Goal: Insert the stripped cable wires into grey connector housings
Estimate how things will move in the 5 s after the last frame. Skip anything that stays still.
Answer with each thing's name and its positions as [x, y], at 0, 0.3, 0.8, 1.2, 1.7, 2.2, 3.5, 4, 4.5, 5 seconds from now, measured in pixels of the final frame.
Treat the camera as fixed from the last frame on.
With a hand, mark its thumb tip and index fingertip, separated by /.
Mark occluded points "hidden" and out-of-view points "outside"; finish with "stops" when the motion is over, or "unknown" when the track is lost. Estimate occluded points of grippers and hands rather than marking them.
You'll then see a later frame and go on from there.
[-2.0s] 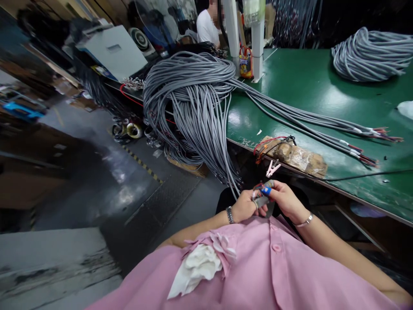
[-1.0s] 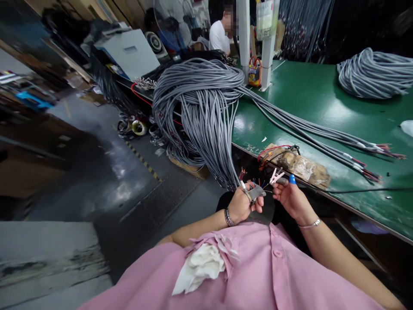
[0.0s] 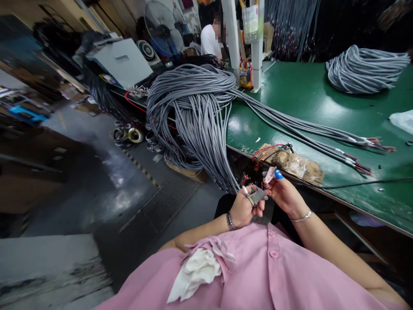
grey cable with stripped coloured wires: [255, 195] [255, 192] [257, 191] [254, 195] [255, 189] [256, 191] [255, 194] [252, 195] [259, 212] [251, 207]
left hand: [263, 191]/[262, 198] [262, 187]/[262, 193] [263, 187]/[263, 192] [261, 189]/[260, 196] [261, 184]/[261, 190] [263, 188]/[262, 194] [261, 193]/[259, 193] [261, 200]/[262, 194] [265, 216]/[267, 211] [258, 206]/[255, 209]
right hand: [278, 172]/[268, 178] [276, 174]/[268, 179] [277, 169]/[267, 174] [282, 171]/[267, 177] [280, 173]/[272, 179] [282, 170]/[269, 175] [283, 172]/[269, 176] [272, 195]/[270, 191] [270, 204]/[273, 205] [273, 198]/[265, 201]

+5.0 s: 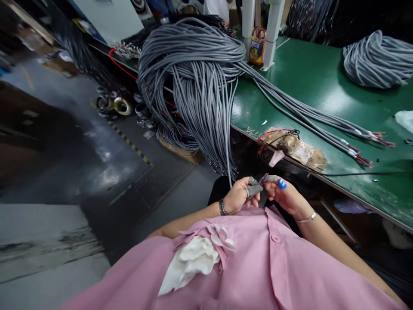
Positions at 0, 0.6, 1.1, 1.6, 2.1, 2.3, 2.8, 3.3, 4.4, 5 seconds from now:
left hand: [262, 186]/[257, 189] [268, 193]/[260, 196] [259, 181]/[258, 186] [266, 186]/[265, 193] [263, 185]/[261, 191] [264, 187]/[262, 191] [264, 188]/[261, 193] [258, 180]/[257, 188] [262, 187]/[257, 193] [261, 185]/[258, 193]
right hand: [278, 180]/[268, 183] [265, 188]/[264, 188] [274, 174]/[272, 181] [262, 181]/[261, 181] [261, 182]/[262, 180] [260, 180]/[262, 181] [264, 175]/[265, 177] [262, 180]/[263, 181] [265, 180]/[262, 180] [261, 183]/[263, 184]

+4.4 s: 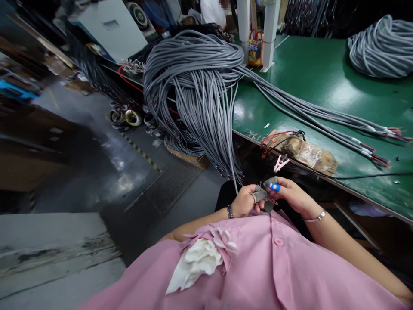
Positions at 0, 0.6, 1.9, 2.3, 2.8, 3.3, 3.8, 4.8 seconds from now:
grey cable with stripped coloured wires: [259, 195] [258, 194] [258, 193] [264, 183] [270, 181] [269, 185] [269, 181] [270, 185]
left hand: [267, 194]/[263, 199] [266, 192]/[263, 199] [266, 193]/[263, 199] [273, 183]/[272, 188] [278, 180]/[277, 185] [276, 183]/[273, 190] [276, 179]/[274, 185] [277, 183]/[275, 190]
right hand: [270, 186]/[267, 186] [266, 189]/[268, 190] [281, 177]/[275, 177] [287, 161]/[276, 167] [288, 158]/[277, 164] [286, 163]/[280, 168] [290, 162]/[283, 168] [286, 163]/[278, 167]

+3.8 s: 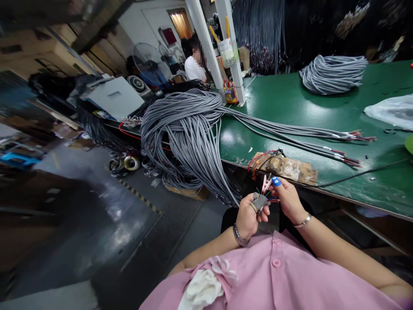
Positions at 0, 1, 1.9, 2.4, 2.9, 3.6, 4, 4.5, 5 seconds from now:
right hand: [273, 180]/[270, 186] [271, 181]/[266, 186] [271, 175]/[262, 182] [273, 175]/[264, 182] [273, 178]/[265, 184] [271, 178]/[263, 181] [272, 176]/[265, 183] [271, 177]/[265, 181] [276, 180]/[266, 192]

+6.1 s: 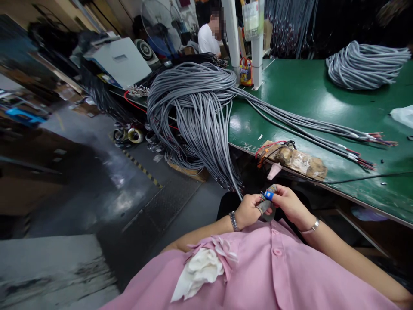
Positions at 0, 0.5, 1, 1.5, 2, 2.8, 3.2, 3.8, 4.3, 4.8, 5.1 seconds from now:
grey cable with stripped coloured wires: [263, 204] [255, 196] [260, 192] [262, 186] [261, 190] stops
left hand: [273, 204]/[271, 209] [260, 192]/[262, 197] [268, 189]/[267, 197] [269, 185]/[268, 192] [269, 189]/[267, 196] [270, 186]/[268, 193] stops
right hand: [265, 193]/[269, 197] [267, 193]/[269, 196] [283, 169]/[271, 177] [282, 165]/[271, 173] [287, 165]/[270, 174] [281, 168]/[273, 172] [284, 167]/[273, 171] [280, 169]/[273, 174] stops

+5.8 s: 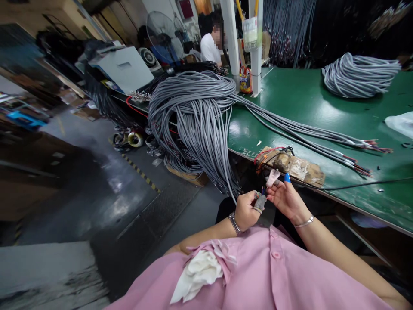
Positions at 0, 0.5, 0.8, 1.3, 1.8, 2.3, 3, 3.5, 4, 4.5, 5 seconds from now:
left hand: [264, 198]/[264, 204] [264, 198]/[263, 204] [269, 205]/[267, 208] [267, 199]/[266, 207] [268, 201]/[269, 209] [260, 196]/[262, 202] [263, 197]/[264, 205] [265, 193]/[267, 199] [269, 192]/[270, 199] [267, 194]/[267, 201] [265, 190]/[266, 196]
right hand: [284, 176]/[272, 181] [270, 194]/[267, 194] [265, 198]/[265, 199] [269, 197]/[271, 200] [268, 196]/[269, 200] [262, 193]/[263, 196] [264, 191]/[266, 195] [279, 174]/[270, 181] [281, 170]/[270, 177] [278, 176]/[271, 179] [278, 173]/[271, 177]

